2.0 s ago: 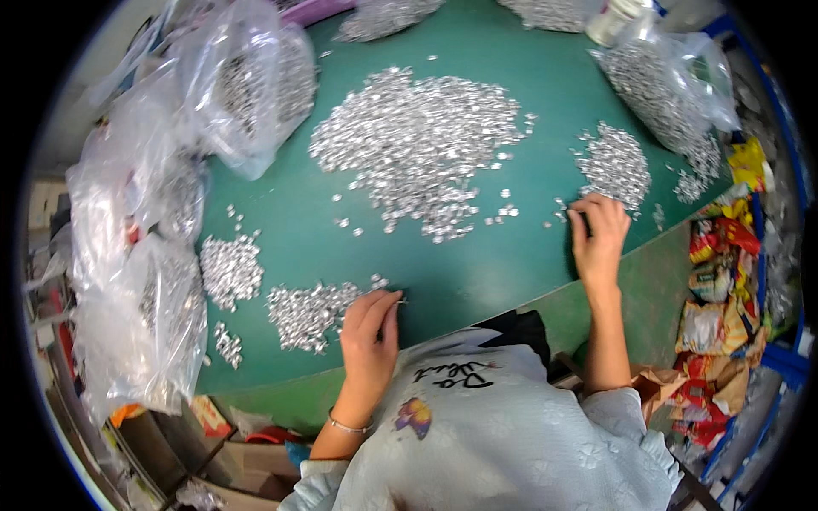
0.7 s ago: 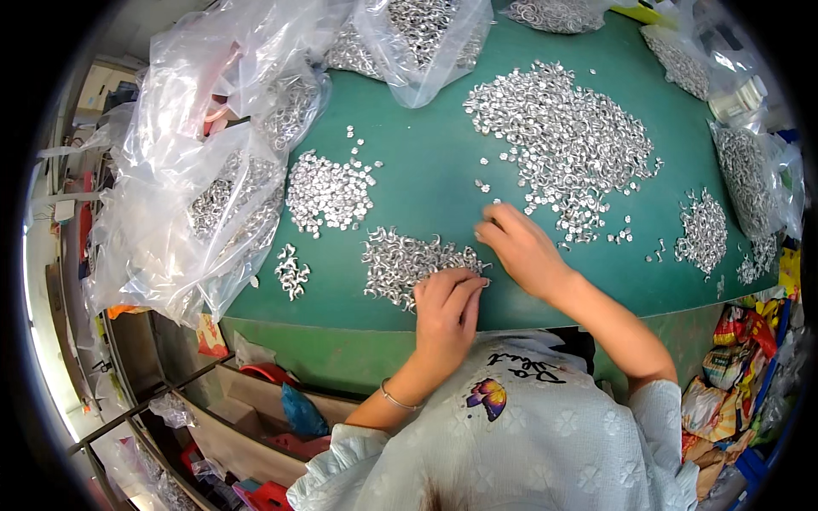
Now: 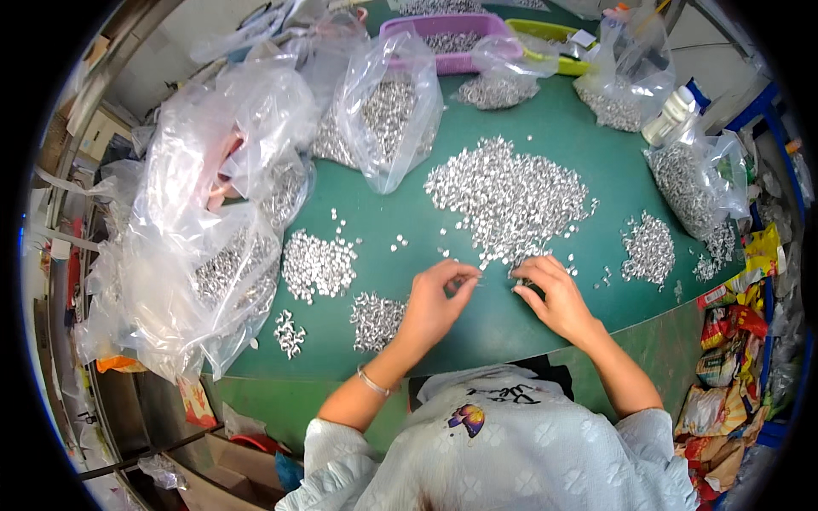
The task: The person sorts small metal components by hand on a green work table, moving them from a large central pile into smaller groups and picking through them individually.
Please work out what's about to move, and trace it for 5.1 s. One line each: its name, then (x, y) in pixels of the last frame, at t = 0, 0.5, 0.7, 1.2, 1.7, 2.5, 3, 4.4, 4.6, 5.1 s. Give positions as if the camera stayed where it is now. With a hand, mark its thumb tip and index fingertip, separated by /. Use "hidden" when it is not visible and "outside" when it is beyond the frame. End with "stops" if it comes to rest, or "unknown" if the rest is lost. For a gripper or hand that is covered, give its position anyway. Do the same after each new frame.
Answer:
large pile of small silver metal components: (509, 195) (509, 195) (509, 195) (504, 189) (513, 178) (512, 187) stops
left hand: (470, 285)/(474, 273) (492, 54)/(493, 49) (518, 102)/(522, 82) (492, 257)/(489, 217) (495, 226)/(507, 207) (502, 255)/(511, 235) (482, 282)/(485, 256) (495, 306)/(506, 288) (496, 317)/(513, 296) (502, 325)/(509, 293)
right hand: (520, 288)/(519, 274) (537, 275)/(544, 253) (522, 299)/(540, 248) (504, 237)/(508, 198) (512, 250)/(505, 224) (560, 244)/(564, 223) (551, 290)/(553, 268) (550, 302)/(547, 287) (535, 318)/(534, 300) (531, 320)/(536, 298)

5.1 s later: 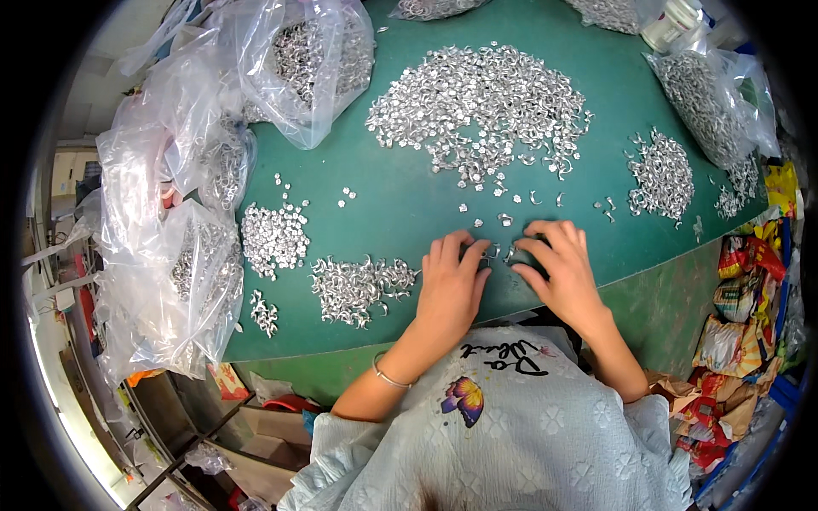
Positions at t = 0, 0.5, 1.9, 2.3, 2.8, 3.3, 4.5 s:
left hand: (484, 272)/(487, 235) (484, 278)/(488, 234) (477, 272)/(478, 248) (479, 274)/(478, 245) (477, 275)/(476, 252) (459, 269)/(457, 254) (495, 229)/(505, 197)
right hand: (519, 266)/(522, 239) (515, 266)/(516, 244) (534, 236)/(525, 216) (510, 265)/(499, 243) (510, 266)/(507, 252) (514, 198)/(516, 191) (574, 208)/(578, 194)

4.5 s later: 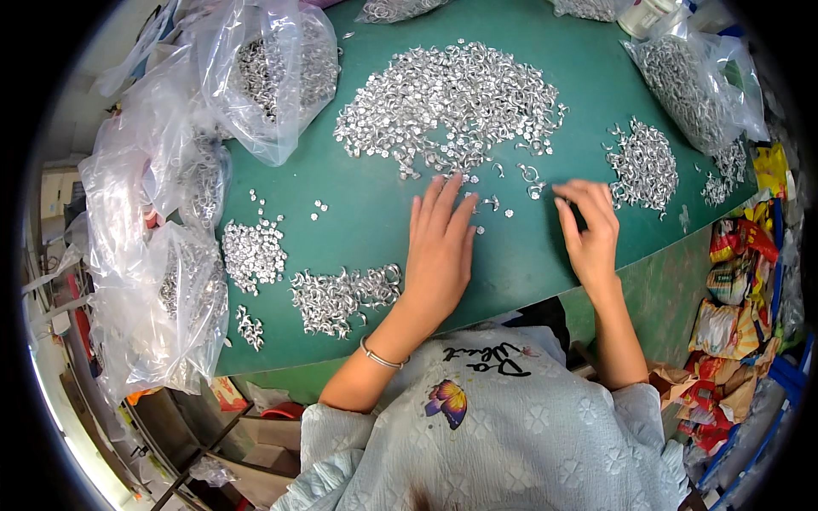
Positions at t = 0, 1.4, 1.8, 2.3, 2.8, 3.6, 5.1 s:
left hand: (469, 232)/(477, 199) (452, 249)/(447, 212) (455, 250)/(455, 203) (436, 241)/(447, 199) (438, 246)/(449, 204) (461, 267)/(466, 233) (424, 277)/(418, 245)
right hand: (551, 206)/(554, 191) (481, 65)/(468, 46) (507, 212)/(493, 179) (512, 220)/(506, 198) (498, 189)/(499, 177) (475, 178)/(475, 170) (480, 237)/(463, 231)

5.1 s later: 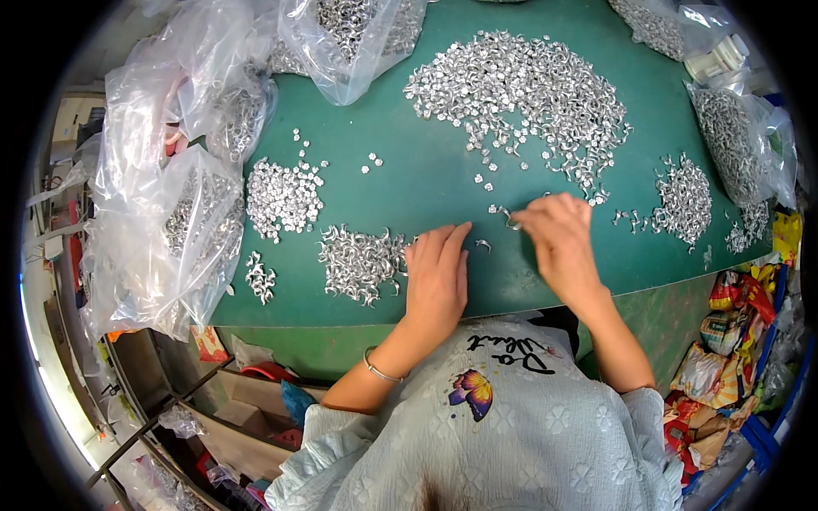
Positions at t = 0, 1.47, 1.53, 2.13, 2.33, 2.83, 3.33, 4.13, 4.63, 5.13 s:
left hand: (465, 257)/(469, 223) (482, 264)/(491, 244) (484, 266)/(493, 244) (502, 264)/(514, 239) (468, 268)/(478, 249) (535, 210)/(542, 189) (546, 233)/(546, 203) (546, 230)/(550, 220) (554, 238)/(569, 216) (566, 228)/(582, 203)
right hand: (530, 229)/(516, 219) (567, 214)/(563, 207) (564, 216)/(561, 208) (563, 181)/(558, 173) (562, 187)/(557, 181) (570, 213)/(570, 198) (580, 228)/(574, 207) (587, 247)/(589, 227) (576, 241)/(583, 230) (599, 207)/(603, 189)

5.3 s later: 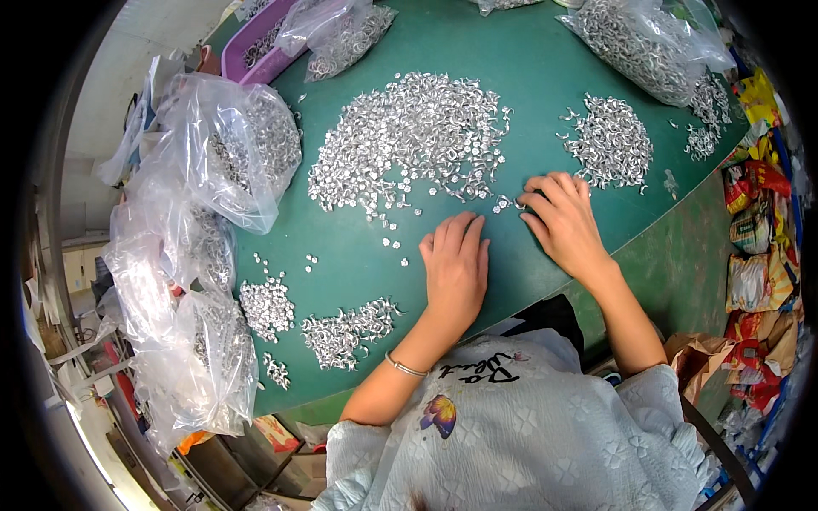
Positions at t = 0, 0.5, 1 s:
left hand: (487, 244)/(485, 215) (475, 252)/(472, 224) (494, 297)/(481, 260)
right hand: (528, 211)/(520, 194) (528, 253)/(516, 239) (498, 273)/(492, 259)

